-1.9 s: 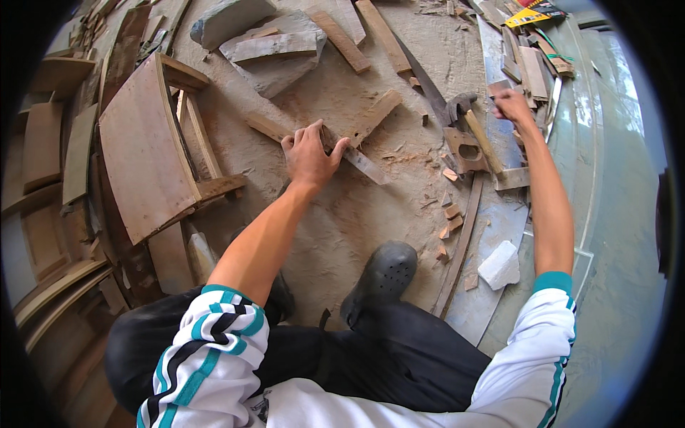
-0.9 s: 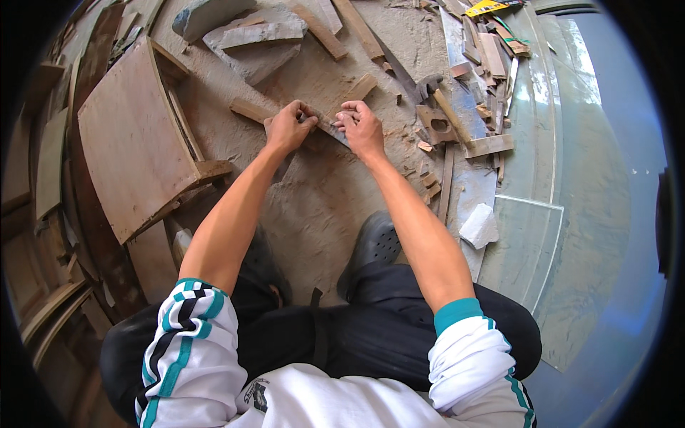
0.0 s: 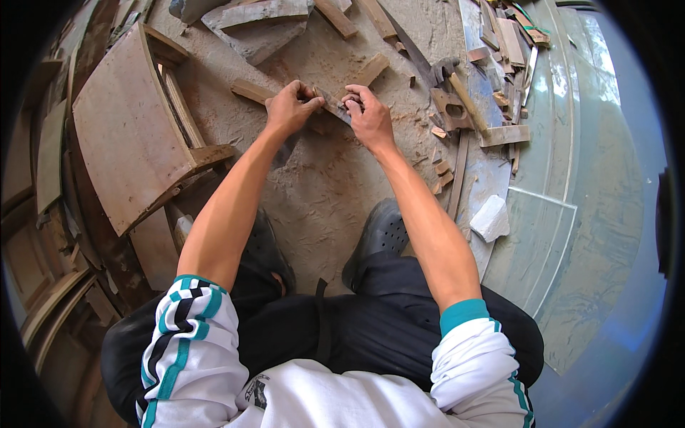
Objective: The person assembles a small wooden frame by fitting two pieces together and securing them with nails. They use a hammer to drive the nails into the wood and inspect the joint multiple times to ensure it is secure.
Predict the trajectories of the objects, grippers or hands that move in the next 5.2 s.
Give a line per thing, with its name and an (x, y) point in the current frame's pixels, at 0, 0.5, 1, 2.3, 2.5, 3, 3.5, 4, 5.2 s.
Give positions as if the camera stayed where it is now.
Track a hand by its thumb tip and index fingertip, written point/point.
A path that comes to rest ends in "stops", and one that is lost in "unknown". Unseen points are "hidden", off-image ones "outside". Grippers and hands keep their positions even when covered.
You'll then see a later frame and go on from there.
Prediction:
claw hammer with wooden handle: (454, 80) (454, 80) (454, 80) (450, 79) (449, 74) (380, 110) (378, 120) (373, 125) (371, 121)
left hand: (324, 100)/(307, 98) (321, 99)/(310, 92) (327, 103)/(332, 97) (337, 108)/(336, 102) stops
right hand: (350, 100)/(349, 88) (344, 103)/(344, 97) (349, 105)/(341, 95) (446, 86)/(455, 77) (449, 82)/(457, 79) (371, 111)/(385, 110) (364, 124)/(380, 114) (356, 125)/(373, 114) (359, 125)/(372, 119)

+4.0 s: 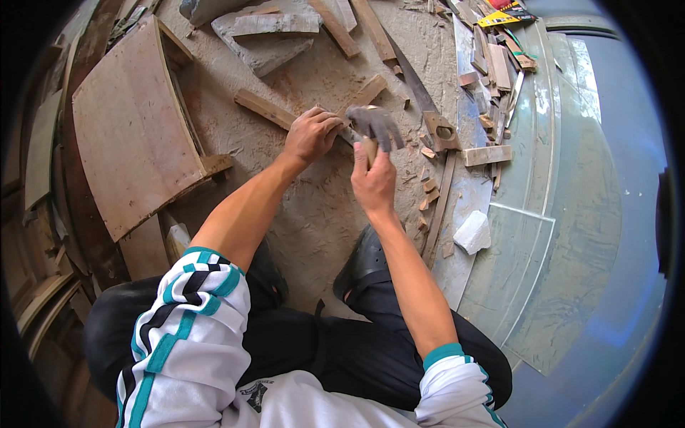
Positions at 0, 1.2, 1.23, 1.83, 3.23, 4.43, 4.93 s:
left hand: (340, 127)/(339, 122) (338, 127)/(338, 121) (338, 127)/(338, 121) (336, 129)/(338, 123) (331, 108)/(310, 110) (332, 111)/(311, 117) (331, 109)/(309, 117)

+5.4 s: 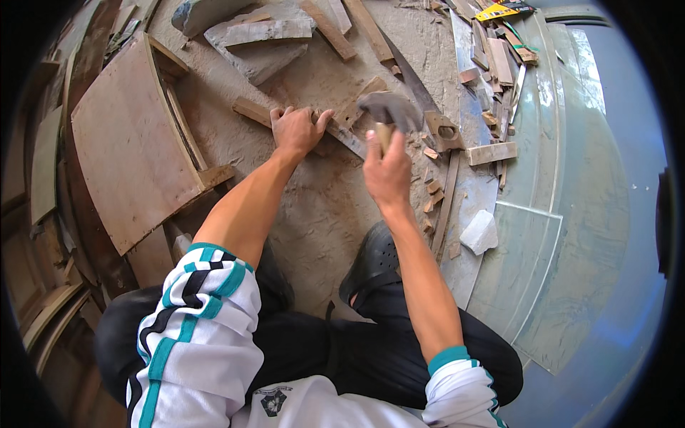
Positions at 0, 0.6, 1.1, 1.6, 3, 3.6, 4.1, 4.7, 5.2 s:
claw hammer with wooden handle: (384, 128) (401, 142) (363, 152) (368, 143) (387, 126) (361, 147) (369, 144) (367, 146) (376, 147)
right hand: (372, 133)/(382, 131) (376, 142)/(388, 135) (362, 144)/(370, 145) (360, 149)/(373, 152) (378, 131)/(387, 137) (353, 152)/(360, 161) (365, 149)/(374, 155) (361, 148)/(369, 150) (365, 153)/(379, 150)

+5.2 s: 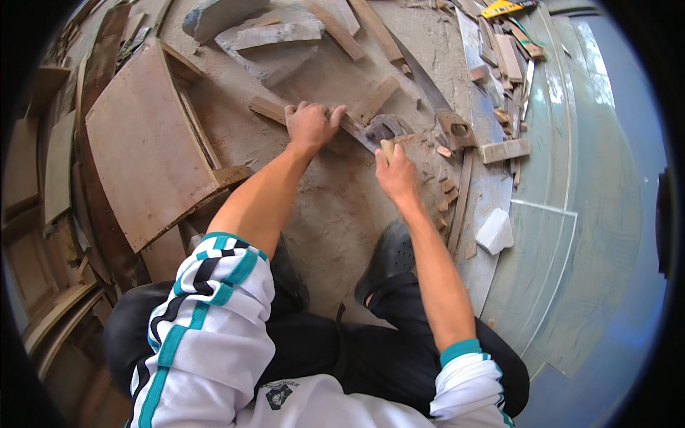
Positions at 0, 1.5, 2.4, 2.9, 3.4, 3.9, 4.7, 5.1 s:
crossed wooden frame: (347, 122) (346, 107) (480, 28) (475, 37) (464, 32) (386, 48) (334, 131) (334, 130)
claw hammer with wooden handle: (386, 144) (425, 159) stops
left hand: (345, 109)/(324, 119) (307, 105)/(316, 129) (386, 45)/(447, 46) (425, 101)/(447, 69) (448, 96)/(402, 58) (366, 89)/(352, 80) (316, 158)/(306, 120) (315, 157)/(317, 122)
right hand: (377, 151)/(391, 149) (372, 132)/(381, 118) (486, 86)/(515, 64) (505, 96)/(514, 79) (512, 92)/(512, 79) (415, 94)/(438, 80) (348, 155)/(368, 141) (331, 163)/(365, 144)

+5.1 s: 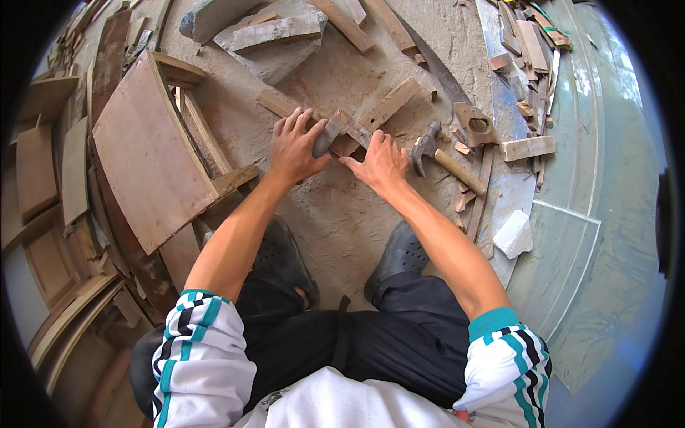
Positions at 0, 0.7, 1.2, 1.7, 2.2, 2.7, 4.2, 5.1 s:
left hand: (325, 155)/(326, 119) (326, 157)/(325, 116) (329, 157)/(322, 116) (329, 158)/(313, 113) (330, 156)/(300, 115) (328, 160)/(322, 116) (328, 157)/(322, 117) (307, 141)/(313, 121)
right hand: (342, 160)/(378, 140) (345, 162)/(376, 141) (346, 160)/(377, 138) (346, 162)/(376, 134) (347, 159)/(377, 135) (355, 156)/(379, 137) (357, 153)/(376, 138) (385, 144)/(388, 138)

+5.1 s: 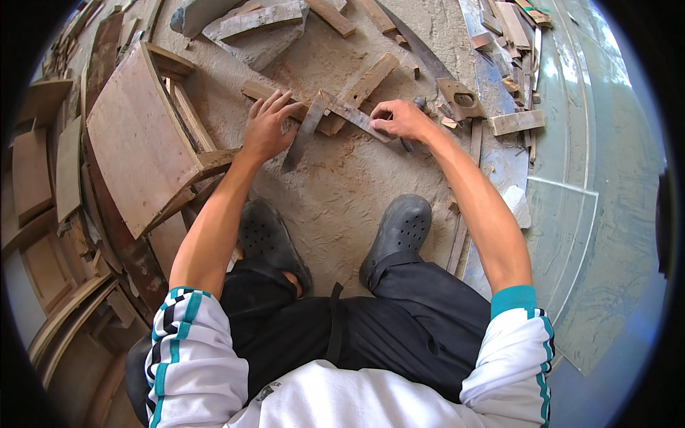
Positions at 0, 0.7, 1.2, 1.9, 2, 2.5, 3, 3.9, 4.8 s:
crossed wooden frame: (326, 108) (324, 100) (324, 80) (329, 101) (328, 97) (335, 51) (325, 32) (324, 91) (324, 76)
left hand: (294, 124)/(299, 104) (302, 130)/(298, 119) (293, 110)/(290, 94) (288, 131)/(288, 112) (286, 126)/(288, 108) (303, 111)/(296, 89) (285, 94)/(281, 71) (276, 115)/(280, 104) (276, 113)/(281, 99)
right hand: (372, 123)/(374, 118) (370, 122)/(367, 110) (376, 97)/(365, 86) (373, 106)/(368, 102) (374, 105)/(368, 100) (396, 95)/(394, 78) (388, 78)/(387, 62) (376, 94)/(372, 94) (374, 93)/(368, 83)

